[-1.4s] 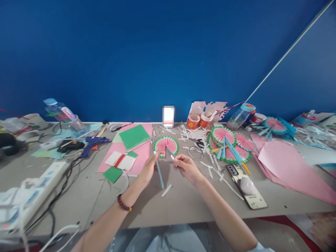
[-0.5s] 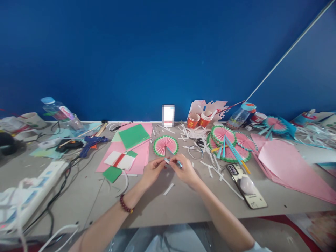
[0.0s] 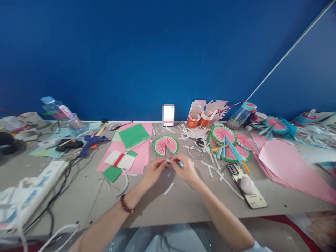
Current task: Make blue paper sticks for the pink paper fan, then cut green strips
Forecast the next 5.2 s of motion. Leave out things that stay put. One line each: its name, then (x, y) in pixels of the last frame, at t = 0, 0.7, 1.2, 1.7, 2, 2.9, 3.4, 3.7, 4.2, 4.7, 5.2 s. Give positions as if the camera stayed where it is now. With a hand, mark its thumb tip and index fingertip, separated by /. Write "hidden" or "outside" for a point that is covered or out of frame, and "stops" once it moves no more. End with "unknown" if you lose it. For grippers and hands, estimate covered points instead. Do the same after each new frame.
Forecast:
blue paper stick: (175, 162) (175, 162) (175, 162) (175, 163) (175, 164) (175, 162) (175, 173) (173, 173) (169, 168) (166, 164) (169, 160)
small white tape strip: (169, 160) (168, 160) (167, 160) (167, 160) (167, 160) (167, 160) (165, 161) (165, 161) (174, 156) (172, 155) (169, 153)
left hand: (168, 162)/(171, 160) (169, 163)/(172, 160) (166, 160)/(168, 158) (165, 160)/(168, 158) (166, 160)/(168, 158) (165, 160)/(168, 159) (164, 159)/(164, 154) (163, 158)/(162, 153) (171, 166)/(170, 165) (168, 162)/(169, 162) (169, 165)/(170, 164)
right hand: (173, 161)/(172, 164) (174, 162)/(172, 164) (171, 162)/(168, 163) (171, 163)/(169, 161) (172, 162)/(171, 156) (171, 162)/(170, 164) (169, 166)/(167, 166) (168, 168)/(166, 166) (172, 161)/(174, 153) (175, 161)/(170, 160) (172, 164)/(166, 160)

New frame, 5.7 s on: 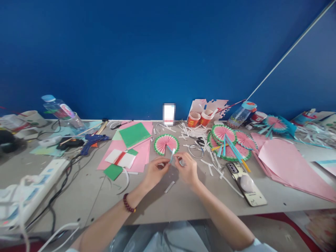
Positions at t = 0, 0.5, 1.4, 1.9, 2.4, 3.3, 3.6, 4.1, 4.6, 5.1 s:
pink pleated paper fan with green rim: (166, 144) (166, 144) (166, 144) (168, 144) (167, 151) (165, 159) stops
blue paper stick: (171, 160) (166, 161) (176, 157) (178, 154) (178, 156) (176, 157) stops
small white tape strip: (174, 152) (198, 143) hidden hidden hidden hidden hidden hidden hidden hidden
left hand: (171, 164)/(171, 162) (168, 159)/(166, 158) (161, 154)/(164, 152) (166, 148)/(174, 145) (171, 147)/(170, 149) (169, 153)/(169, 156) (171, 155)/(171, 155) (170, 156)/(171, 157) (169, 155)/(173, 156) (168, 173)/(173, 154)
right hand: (178, 158)/(174, 157) (198, 142)/(199, 143) (176, 157)/(176, 157) (184, 158)/(182, 157) (186, 158)/(183, 160) (184, 156)/(181, 158) stops

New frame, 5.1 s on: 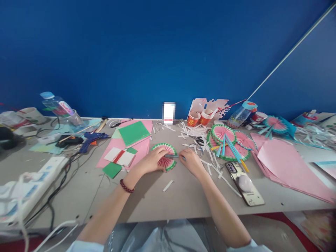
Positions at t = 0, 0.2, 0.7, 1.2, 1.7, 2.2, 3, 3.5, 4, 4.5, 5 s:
left hand: (167, 172)/(172, 153) (170, 170)/(171, 154) (171, 168)/(171, 161) (173, 170)/(173, 162) (171, 168)/(175, 162) (170, 169)/(173, 162) (166, 159)/(165, 155) (168, 162)/(165, 156) (164, 159)/(166, 159) (163, 158)/(164, 161) (163, 159)/(163, 163)
right hand: (181, 156)/(179, 158) (182, 157)/(179, 158) (181, 158)/(179, 159) (181, 159)/(179, 160) (180, 161)/(177, 161) (179, 163)/(176, 162) (177, 162)/(175, 159) (171, 161)/(170, 161) (173, 160)/(173, 162) stops

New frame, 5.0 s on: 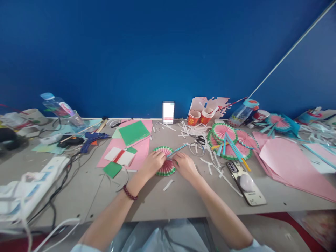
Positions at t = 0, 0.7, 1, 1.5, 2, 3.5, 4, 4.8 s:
blue paper stick: (177, 150) (178, 151) (178, 152) (178, 152) (177, 153) (180, 151) (180, 152) (170, 146)
left hand: (163, 158)/(163, 163) (166, 159)/(166, 161) (163, 157)/(166, 158) (165, 158)/(167, 160) (166, 160)/(169, 158) (163, 158)/(169, 154) (163, 158)/(168, 155) (162, 158)/(166, 156)
right hand: (174, 161)/(172, 162) (174, 161)/(172, 162) (174, 162)/(172, 163) (174, 162)/(172, 163) (175, 162)/(172, 163) (168, 165)/(167, 164) (167, 164)/(166, 164) (169, 164)/(167, 161)

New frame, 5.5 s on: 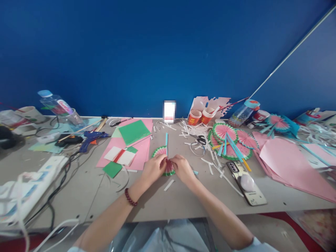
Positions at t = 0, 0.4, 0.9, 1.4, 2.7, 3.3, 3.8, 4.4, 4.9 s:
pink pleated paper fan with green rim: (164, 161) (166, 159) (166, 158) (162, 156) (159, 143) (160, 145) (167, 152) (166, 158) (167, 161)
blue paper stick: (167, 146) (176, 147) (176, 149) (173, 157) (172, 150) (175, 149) (179, 154) (183, 157) (182, 159)
left hand: (164, 160)/(168, 158) (168, 162)/(170, 153) (165, 163)/(170, 153) (160, 161)/(166, 153) (159, 148)/(157, 144) (163, 151)/(161, 147) (166, 157)/(166, 150) (161, 151)/(159, 142) (166, 158)/(168, 157)
right hand: (173, 162)/(167, 164) (178, 166)/(169, 157) (183, 162)/(177, 149) (180, 161)/(176, 157) (178, 156)/(173, 152) (177, 154)/(175, 148) (178, 154)/(175, 153) (175, 156)/(173, 156) (175, 159)/(171, 158)

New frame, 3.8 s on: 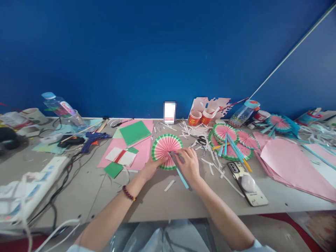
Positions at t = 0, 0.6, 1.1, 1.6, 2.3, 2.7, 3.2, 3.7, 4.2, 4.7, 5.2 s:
pink pleated paper fan with green rim: (167, 152) (166, 158) (167, 162) (167, 162) (168, 162) (168, 162) (167, 162) (167, 160) (166, 160) (166, 160) (164, 147)
blue paper stick: (180, 155) (183, 157) (182, 160) (183, 159) (183, 159) (176, 161) (175, 161) (176, 160) (175, 162) (175, 160) (176, 151)
left hand: (167, 157)/(167, 150) (162, 152)/(159, 142) (166, 158)/(169, 157) (166, 159)/(169, 158) (166, 161)/(171, 158) (171, 170)/(172, 158) (172, 168)/(169, 157) (172, 166)/(168, 155) (173, 166)/(168, 154) (172, 163)/(168, 152) (158, 148)/(158, 144)
right hand: (178, 154)/(175, 153) (176, 156)/(173, 157) (175, 160)/(172, 159) (172, 159)/(171, 160) (173, 160)/(172, 160) (174, 163)/(169, 160) (179, 167)/(171, 159) (183, 161)/(177, 160) (181, 164)/(175, 162) (180, 162)/(175, 163) (182, 154)/(175, 151)

